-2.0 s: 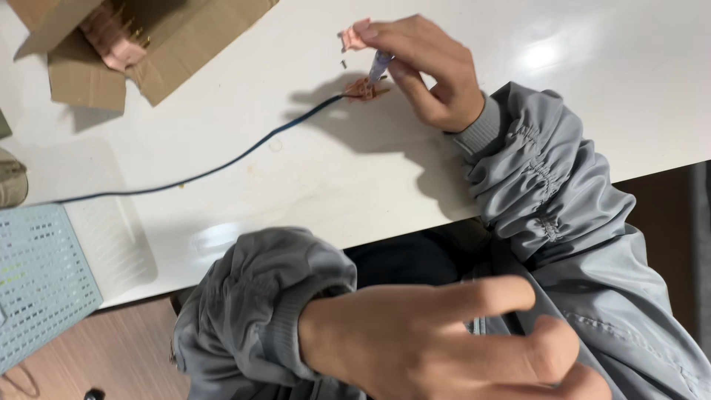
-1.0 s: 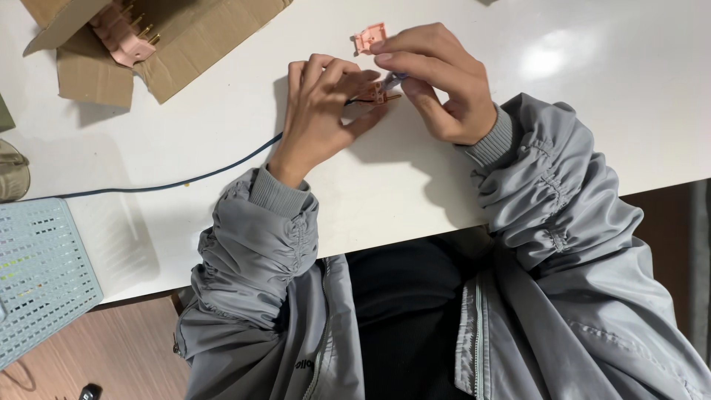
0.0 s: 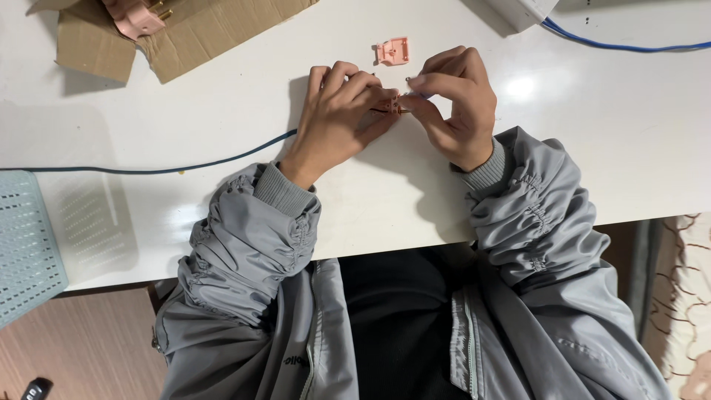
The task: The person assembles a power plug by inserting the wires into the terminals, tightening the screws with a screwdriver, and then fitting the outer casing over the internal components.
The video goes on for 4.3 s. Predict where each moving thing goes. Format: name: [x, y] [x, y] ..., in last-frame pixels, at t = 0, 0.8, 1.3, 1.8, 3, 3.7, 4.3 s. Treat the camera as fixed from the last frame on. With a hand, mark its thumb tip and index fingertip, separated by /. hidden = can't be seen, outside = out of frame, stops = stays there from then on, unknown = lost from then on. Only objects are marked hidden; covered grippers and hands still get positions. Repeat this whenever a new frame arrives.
clear-handled screwdriver: [416, 97] [411, 104] [417, 110] [416, 97] [388, 106] [397, 103] [408, 104]
pink plug body with brass prongs: [393, 106] [390, 101] [388, 91] [385, 89] [387, 107] stops
dark blue power cable: [202, 166] [183, 152] [183, 136] [190, 135] [181, 175] [188, 180] [190, 181]
left hand: [402, 110]/[388, 97] [398, 110]/[379, 101] [396, 103]/[379, 98] [385, 100]/[371, 100] [392, 115]/[386, 103] [399, 118]/[385, 105] [401, 119]/[383, 112]
right hand: [405, 92]/[414, 78] [416, 126]/[416, 114] [426, 146]/[438, 133] [440, 136]/[448, 122] [393, 113]/[401, 88] [396, 107]/[390, 91] [420, 97]/[407, 83]

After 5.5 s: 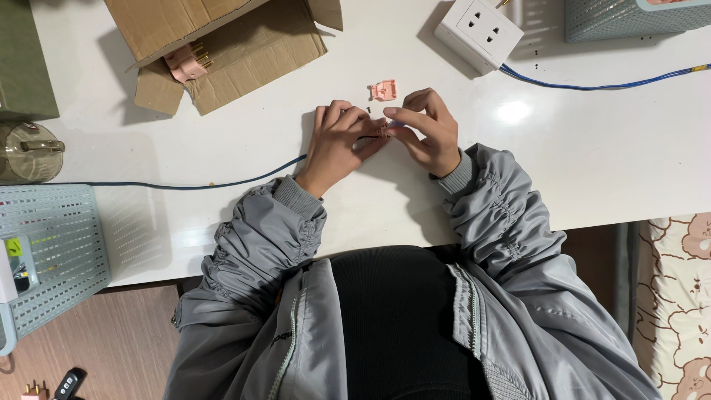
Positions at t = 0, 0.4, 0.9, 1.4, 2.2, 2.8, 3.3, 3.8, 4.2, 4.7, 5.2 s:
clear-handled screwdriver: [394, 124] [434, 86] [413, 66] stops
pink plug cover: [382, 91] [382, 91] [382, 91] [385, 90] [401, 88] [386, 109] [378, 125] stops
left hand: [391, 137]/[380, 128] [388, 138]/[377, 112] [368, 132]/[365, 124] [366, 127]/[363, 126] [364, 125]/[367, 118] [363, 126]/[365, 119] [364, 127]/[364, 118] [362, 129]/[353, 112] [385, 134]/[378, 102] [383, 131]/[381, 112] [382, 133]/[378, 113]
right hand: [392, 126]/[389, 111] [447, 89]/[458, 83] [434, 78]/[432, 65] [398, 97]/[396, 73] [413, 82]/[404, 72] [399, 118]/[393, 97] [383, 133]/[379, 119] [382, 132]/[378, 124] [384, 136]/[389, 118] [405, 103]/[407, 98] [401, 104]/[408, 105]

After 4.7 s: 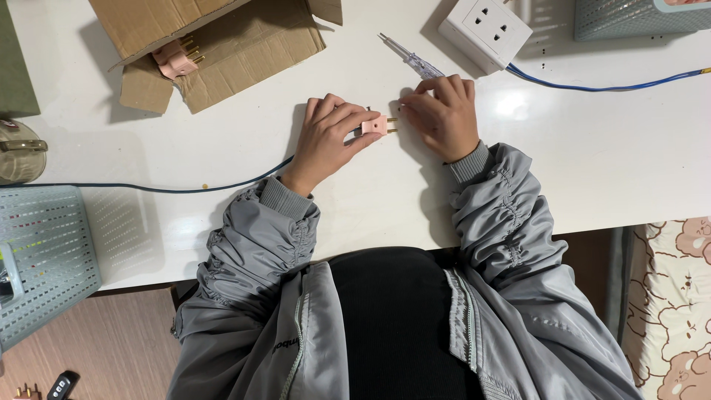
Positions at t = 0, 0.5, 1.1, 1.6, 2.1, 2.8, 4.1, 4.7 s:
pink plug body with brass prongs: [375, 128] [376, 126] [377, 132] [379, 128] [383, 129] [382, 128] [393, 158] [389, 136]
pink plug cover: [374, 126] [374, 124] [376, 132] [380, 130] [384, 128] [380, 126] [392, 155] [388, 132]
left hand: [380, 134]/[379, 115] [380, 136]/[375, 115] [379, 136]/[378, 126] [381, 135]/[380, 117] [379, 137]/[384, 130] [382, 143]/[373, 117] [391, 160]/[395, 150] [386, 151]/[391, 133]
right hand: [404, 105]/[406, 100] [399, 106]/[406, 106] [395, 111]/[396, 111] [417, 113]/[414, 114] [393, 135]/[391, 135] [393, 134]/[397, 132] [400, 164]/[402, 148] [395, 129]/[384, 120]

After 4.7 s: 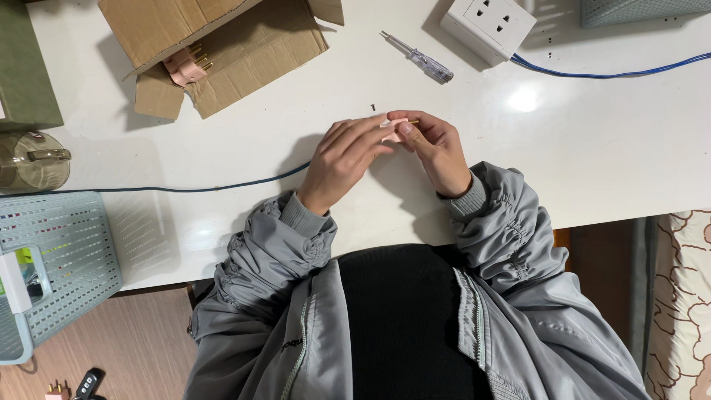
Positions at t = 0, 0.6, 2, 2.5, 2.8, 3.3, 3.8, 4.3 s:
pink plug body with brass prongs: [394, 130] [367, 109] [386, 111] [389, 112] [391, 109] [391, 104] [385, 101] [364, 88]
pink plug cover: [393, 127] [366, 107] [387, 112] [390, 114] [392, 110] [392, 105] [385, 102] [364, 89]
dark blue power cable: [228, 187] [219, 197] [222, 199] [222, 197] [217, 196] stops
small dark screw: [373, 107] hidden hidden hidden hidden hidden [384, 106] [365, 91]
left hand: [391, 146]/[396, 126] [355, 119]/[356, 105] [382, 130]/[379, 106] [387, 130]/[384, 107] [389, 129]/[388, 107] [389, 120]/[387, 103] [382, 114]/[383, 101] [362, 103]/[362, 91]
right hand: [401, 123]/[389, 115] [408, 92]/[396, 75] [396, 119]/[403, 119] [399, 116]/[411, 115] [399, 112]/[415, 110] [392, 103]/[417, 89] [387, 110]/[396, 75] [431, 75]/[449, 43]

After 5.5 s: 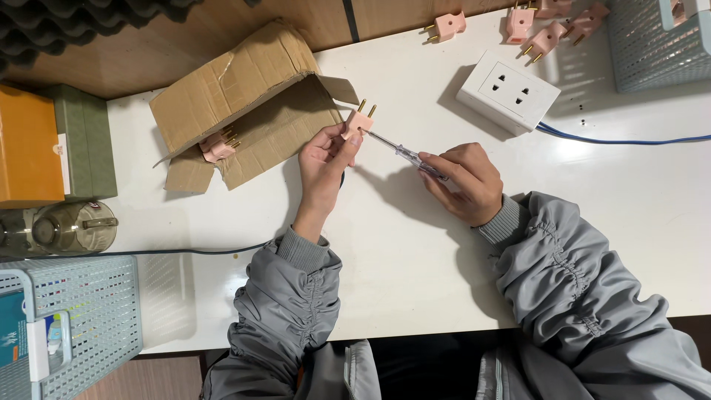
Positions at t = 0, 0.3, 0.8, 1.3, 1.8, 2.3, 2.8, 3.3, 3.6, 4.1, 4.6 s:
clear-handled screwdriver: [409, 154] [414, 155] [412, 155] [412, 142] [409, 155] [411, 160] [416, 162] [423, 163] [431, 167] hidden hidden
pink plug body with brass prongs: [358, 124] [359, 121] [363, 122] [366, 124] [371, 127] [373, 128] [375, 132] [378, 154] [378, 176] [368, 192] [374, 194]
pink plug cover: [358, 126] [359, 123] [364, 123] [367, 125] [372, 128] [373, 130] [376, 134] [379, 157] [378, 179] [369, 194] [375, 196]
dark blue power cable: [211, 252] [210, 255] [214, 260] [208, 262] [213, 263] [214, 262] [216, 264] [216, 272] [198, 270] [201, 265] [204, 263]
tiny metal nut: hidden hidden hidden hidden hidden hidden hidden hidden [373, 177] [364, 194] [370, 195]
left hand: [358, 137]/[355, 127] [360, 137]/[355, 126] [361, 138]/[356, 125] [364, 139]/[356, 126] [370, 140]/[361, 124] [372, 142]/[364, 126] [373, 143]/[364, 130] [373, 164]/[369, 161] [371, 177]/[369, 179] [352, 194]/[359, 195] [363, 199]/[366, 197]
right hand: [425, 168]/[424, 156] [427, 170]/[430, 156] [423, 166]/[430, 155] [432, 156]/[427, 144] [420, 166]/[415, 151] [419, 171]/[411, 156] [422, 171]/[419, 156] [422, 174]/[433, 157] [435, 170]/[433, 164] [433, 177]/[427, 176] [423, 185]/[431, 169]

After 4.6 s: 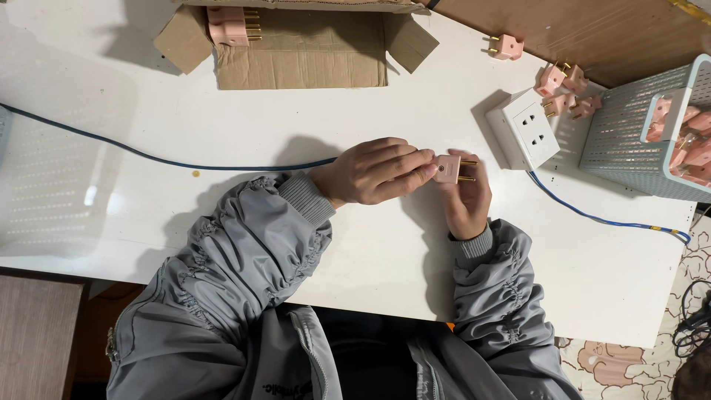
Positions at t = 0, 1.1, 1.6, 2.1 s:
dark blue power cable: [194, 167] [209, 160] stops
left hand: [434, 169]/[432, 168] [433, 168]/[431, 168] [435, 168]/[432, 168] [429, 155]/[428, 158]

